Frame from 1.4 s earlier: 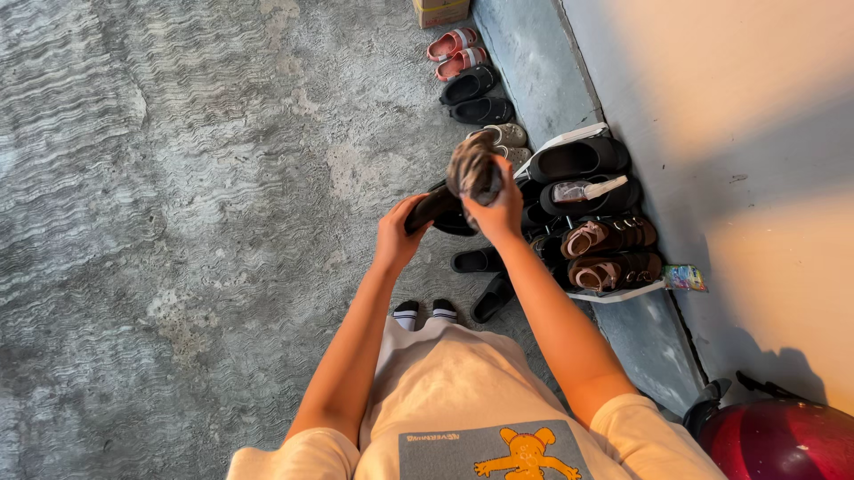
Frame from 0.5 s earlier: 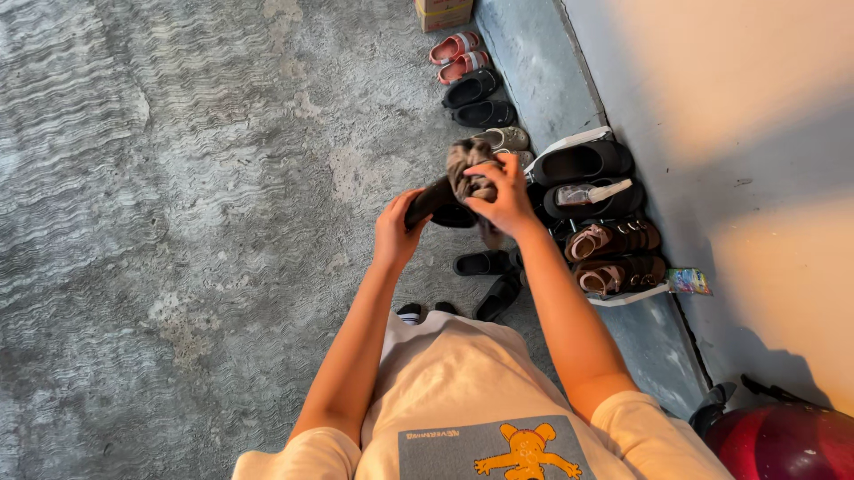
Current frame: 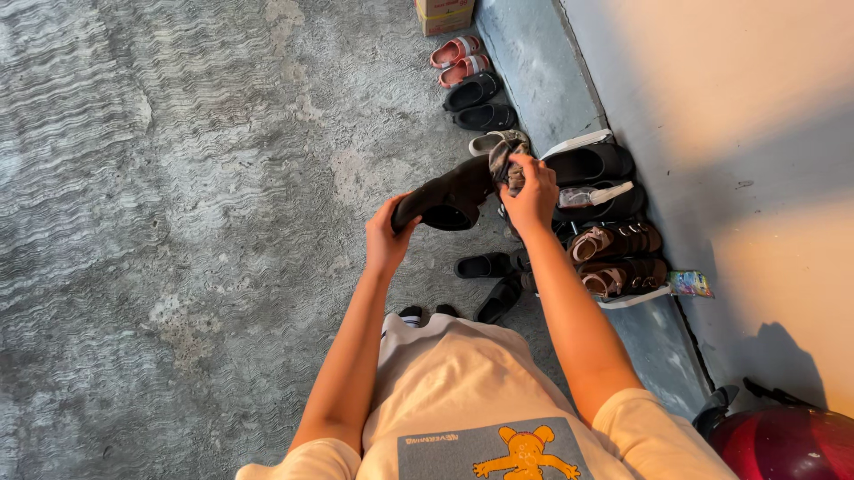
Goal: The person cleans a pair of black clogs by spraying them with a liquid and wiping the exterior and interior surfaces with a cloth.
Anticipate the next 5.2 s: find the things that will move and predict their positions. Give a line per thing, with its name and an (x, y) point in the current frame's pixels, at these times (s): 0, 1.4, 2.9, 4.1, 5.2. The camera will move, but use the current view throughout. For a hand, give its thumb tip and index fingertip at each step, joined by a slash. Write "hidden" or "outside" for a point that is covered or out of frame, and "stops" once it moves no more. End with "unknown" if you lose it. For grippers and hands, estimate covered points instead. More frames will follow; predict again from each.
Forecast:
black clog with cartoon eyes charm: (448, 195) (446, 163) (440, 218) (444, 191) (430, 204)
grey-brown cloth: (508, 164) (455, 214) (461, 193) (512, 162) (460, 168)
left hand: (421, 217)/(409, 194) (419, 209)/(414, 198) (434, 223)/(426, 199) (384, 203)/(400, 194) (447, 217)/(415, 197)
right hand: (499, 185)/(510, 159) (463, 218)/(456, 192) (461, 197)/(461, 168) (494, 188)/(506, 164) (445, 187)/(460, 157)

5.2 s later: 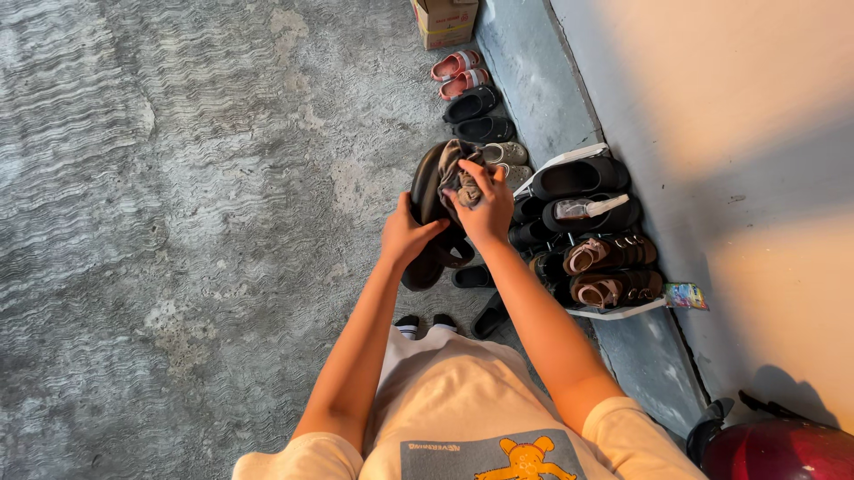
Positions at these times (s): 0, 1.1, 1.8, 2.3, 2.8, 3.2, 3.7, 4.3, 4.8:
black clog with cartoon eyes charm: (431, 211) (443, 221) (439, 222) (438, 225) (428, 220) (432, 217) (443, 222) (442, 236) (438, 230)
grey-brown cloth: (462, 176) (478, 189) (481, 180) (482, 182) (481, 192) (463, 191) (492, 204) (470, 218) (470, 216)
left hand: (447, 224)/(416, 203) (455, 233)/(430, 211) (440, 233)/(427, 202) (431, 233)/(422, 206) (422, 225)/(408, 205) (429, 220)/(415, 202) (441, 226)/(429, 207) (441, 236)/(431, 220) (441, 236)/(426, 216)
right hand: (446, 194)/(461, 165) (451, 205)/(481, 167) (457, 199)/(486, 155) (457, 205)/(481, 161) (459, 197)/(473, 169) (464, 210)/(453, 190) (473, 212)/(475, 189) (469, 238)/(459, 222) (464, 232)/(455, 212)

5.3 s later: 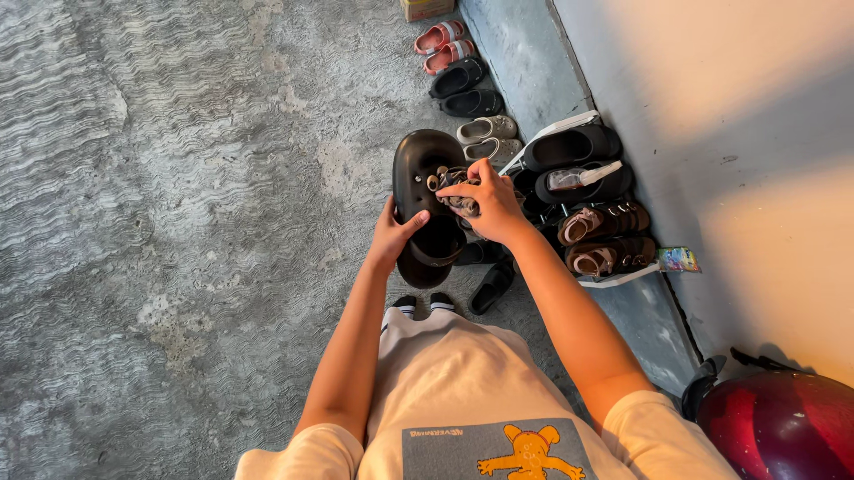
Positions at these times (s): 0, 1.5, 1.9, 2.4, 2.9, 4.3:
black clog with cartoon eyes charm: (427, 208) (424, 212) (430, 210) (429, 196) (468, 205) (520, 183)
grey-brown cloth: (456, 192) (454, 193) (463, 193) (480, 229) (502, 239) (538, 233)
left hand: (428, 215)/(414, 192) (429, 223)/(404, 197) (426, 216)/(416, 200) (416, 201)/(399, 187) (455, 240)/(432, 180) (496, 203)/(494, 158)
right hand: (454, 212)/(442, 196) (441, 197)/(456, 181) (450, 199)/(449, 179) (465, 210)/(476, 174) (489, 232)/(504, 204) (560, 214)/(560, 214)

